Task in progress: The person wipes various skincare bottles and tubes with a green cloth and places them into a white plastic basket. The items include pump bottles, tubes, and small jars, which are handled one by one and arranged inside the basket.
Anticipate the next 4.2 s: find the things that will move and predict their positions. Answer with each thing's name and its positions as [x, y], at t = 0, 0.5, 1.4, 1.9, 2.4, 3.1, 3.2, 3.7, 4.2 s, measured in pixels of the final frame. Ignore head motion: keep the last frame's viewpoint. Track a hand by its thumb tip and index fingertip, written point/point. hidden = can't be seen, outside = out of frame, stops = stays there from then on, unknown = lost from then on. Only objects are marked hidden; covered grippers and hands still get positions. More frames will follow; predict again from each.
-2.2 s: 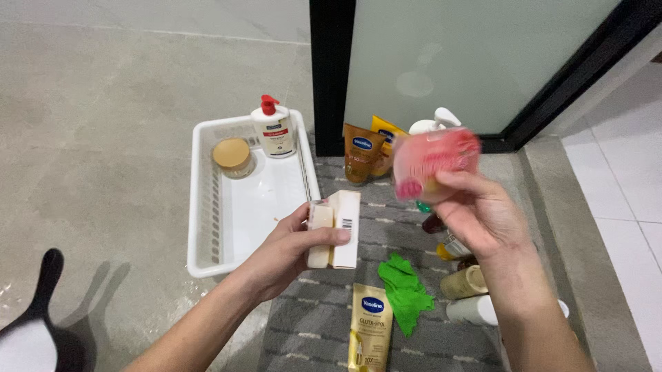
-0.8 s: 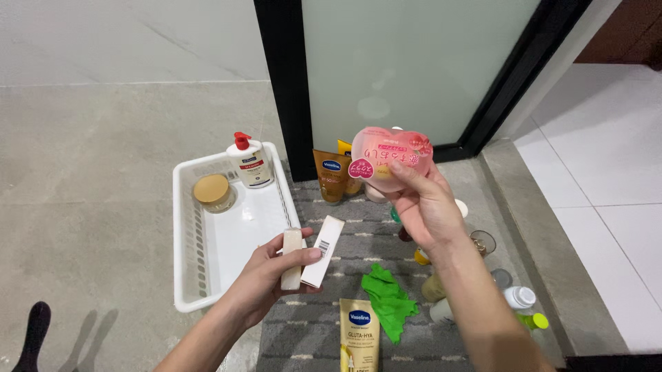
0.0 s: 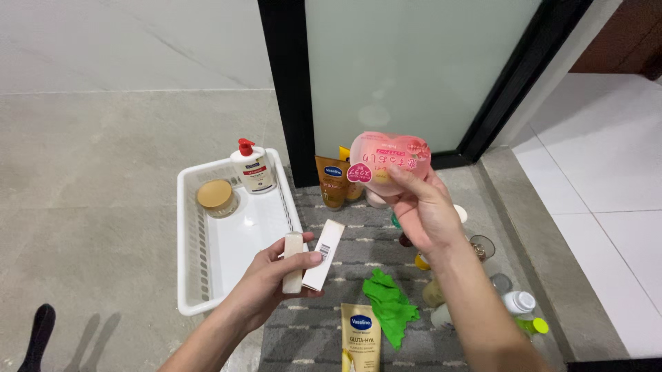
pink peach-shaped soap pack: [390, 163] [392, 174] [401, 252] [426, 235] [422, 237] [428, 233] [425, 236] [409, 237] [392, 239]
Argan soap bar: [293, 262] [289, 241] [305, 217] [307, 193] [304, 189] [312, 186] [310, 186] [302, 198] [294, 198]
white Azelane soap box: [324, 255] [330, 243] [349, 201] [384, 175] [380, 179] [384, 168] [387, 168] [370, 188] [384, 161]
left hand: [317, 254]/[311, 241] [328, 264]/[305, 235] [316, 246]/[301, 192] [309, 216]/[294, 177] [311, 213]/[291, 169] [287, 175]/[327, 195] [285, 175]/[326, 194] [278, 186]/[313, 206] [308, 224]/[294, 194]
right hand: [397, 166]/[394, 143] [421, 155]/[395, 144] [382, 205]/[368, 197] [415, 187]/[401, 179] [410, 189]/[394, 181] [419, 180]/[402, 181] [416, 184]/[403, 172] [379, 224]/[375, 212] [407, 190]/[412, 164]

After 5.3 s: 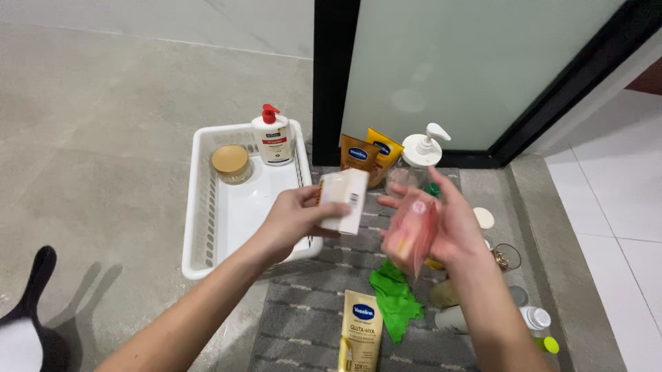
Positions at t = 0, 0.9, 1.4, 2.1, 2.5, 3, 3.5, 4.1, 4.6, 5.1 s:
pink peach-shaped soap pack: [412, 231] [393, 184] [359, 170] [217, 152] [221, 153] [230, 158] [220, 159] stops
Argan soap bar: [330, 198] [300, 178] [200, 160] [73, 172] [80, 168] [67, 169] [20, 164] [184, 136] [217, 136] [216, 136]
white Azelane soap box: [352, 200] [321, 174] [223, 153] [86, 158] [92, 155] [80, 155] [39, 146] [196, 136] [219, 146] [221, 150]
left hand: [347, 207]/[343, 196] [309, 182]/[322, 181] [215, 160]/[239, 156] [86, 172]/[104, 176] [91, 167]/[111, 169] [79, 168]/[101, 171] [34, 157]/[53, 155] [200, 159]/[202, 135] [221, 159]/[225, 135] [224, 167]/[216, 134]
right hand: [432, 169]/[392, 191] [414, 179]/[398, 160] [381, 158]/[340, 162] [225, 164]/[226, 141] [227, 160]/[228, 138] [217, 144]/[220, 144] [111, 209]/[96, 201] [259, 146]/[255, 136] [236, 150]/[223, 124] [248, 157]/[238, 137]

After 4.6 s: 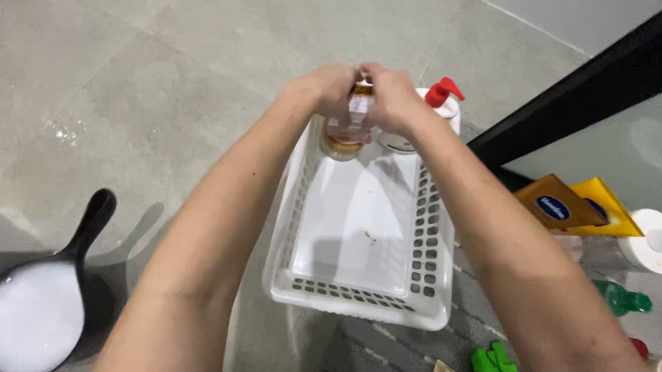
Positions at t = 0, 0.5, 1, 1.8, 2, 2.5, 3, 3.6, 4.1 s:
Argan soap bar: [360, 101] [357, 99] [356, 98] [351, 91] stops
white Azelane soap box: [358, 117] [355, 121] [354, 120] [398, 154] [418, 169] stops
brown Vaseline tube: [548, 207] [548, 207] [548, 207] [548, 207] [548, 207] [529, 219] [543, 242] [398, 153] [406, 161]
yellow Vaseline tube: [597, 210] [597, 210] [597, 210] [597, 210] [597, 210] [561, 223] [598, 238] [434, 153] [437, 149]
left hand: [341, 124]/[355, 90] [339, 136]/[345, 83] [335, 134]/[343, 86] [427, 177]/[463, 136] [527, 236]/[574, 223] [546, 206]/[562, 197] [584, 189]/[601, 180] [405, 127]/[415, 115] [416, 136]/[425, 124]
right hand: [368, 123]/[364, 76] [376, 134]/[371, 98] [373, 136]/[374, 98] outside/[628, 348] outside outside [635, 240]/[636, 187] [447, 143]/[448, 124] [446, 142]/[440, 123]

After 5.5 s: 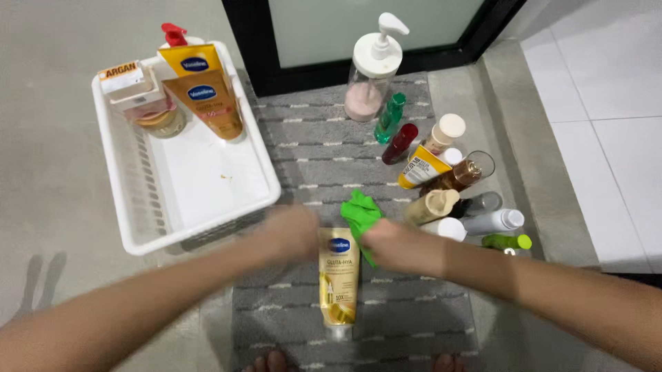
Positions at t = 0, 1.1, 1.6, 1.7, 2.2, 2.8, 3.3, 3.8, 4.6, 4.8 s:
gold Vaseline Gluta-Hya tube: [338, 277] [275, 86] [246, 91] [178, 94] [218, 137] [217, 129] [221, 126] stops
green cloth: [361, 215] [336, 189] [377, 214] [393, 214] [359, 244] [367, 244] [349, 244] [446, 230] [588, 57] [589, 55]
left hand: [323, 245]/[306, 237] [320, 123]/[322, 124] [272, 147]/[262, 136] [215, 143]/[203, 131] [239, 153]/[227, 140] [236, 162]/[218, 135] [229, 173]/[205, 155] [307, 188]/[289, 187] [418, 107]/[428, 92] [399, 63]/[410, 44]
right hand: [377, 251]/[364, 246] [357, 167]/[347, 153] [381, 198]/[367, 196] [390, 196]/[379, 196] [357, 221]/[351, 219] [364, 224]/[360, 222] [352, 238]/[355, 218] [461, 235]/[417, 201] [609, 54]/[598, 13] [608, 50]/[600, 11]

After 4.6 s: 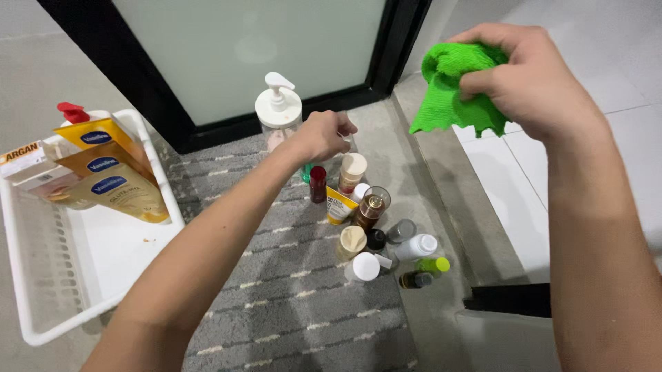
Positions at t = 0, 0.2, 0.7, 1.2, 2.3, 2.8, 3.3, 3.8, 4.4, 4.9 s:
green cloth: [458, 90] [460, 87] [447, 81] [400, 51] [300, 129] [341, 74] [257, 134] [298, 151] [314, 173] [137, 79]
clear pump bottle with pink lotion: [279, 126] [279, 126] [296, 129] [242, 106] [209, 232] [185, 169] [150, 143] [109, 115] [85, 114] [121, 152]
left hand: [341, 145]/[349, 129] [314, 108]/[321, 89] [304, 140]/[273, 100] [250, 97]/[204, 72] [210, 196]/[223, 146] [229, 185]/[137, 89] [156, 128]/[124, 75] [112, 109]/[70, 46] outside/[53, 26] [44, 93]/[107, 44]
right hand: [464, 89]/[447, 55] [464, 86]/[448, 53] [451, 83]/[455, 35] [405, 50]/outside [300, 124]/[275, 114] [339, 49]/[312, 3] [249, 120]/[232, 83] [285, 107]/[252, 123] [292, 77]/[269, 131] [141, 98]/[145, 34]

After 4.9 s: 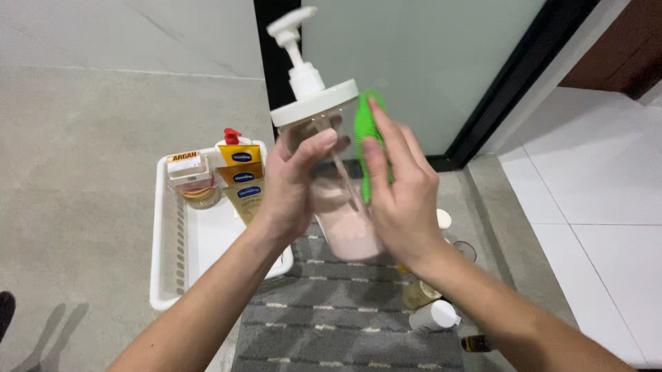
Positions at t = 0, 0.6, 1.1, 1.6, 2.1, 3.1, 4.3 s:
green cloth: [367, 139] [390, 134] [377, 271] [391, 244] [380, 255] [383, 163] [515, 195]
clear pump bottle with pink lotion: [335, 178] [335, 188] [312, 167] [357, 172] [360, 183] [344, 219] [319, 183]
left hand: [329, 139]/[326, 111] [304, 161]/[332, 110] [282, 147]/[292, 85] [294, 122]/[277, 80] [330, 173]/[300, 86] [345, 239]/[342, 152] [352, 220]/[330, 139]
right hand: [375, 151]/[375, 116] [411, 117]/[387, 105] [376, 218]/[348, 229] [422, 184]/[383, 163] [429, 190]/[374, 188] [408, 152]/[390, 124] [478, 202]/[453, 172]

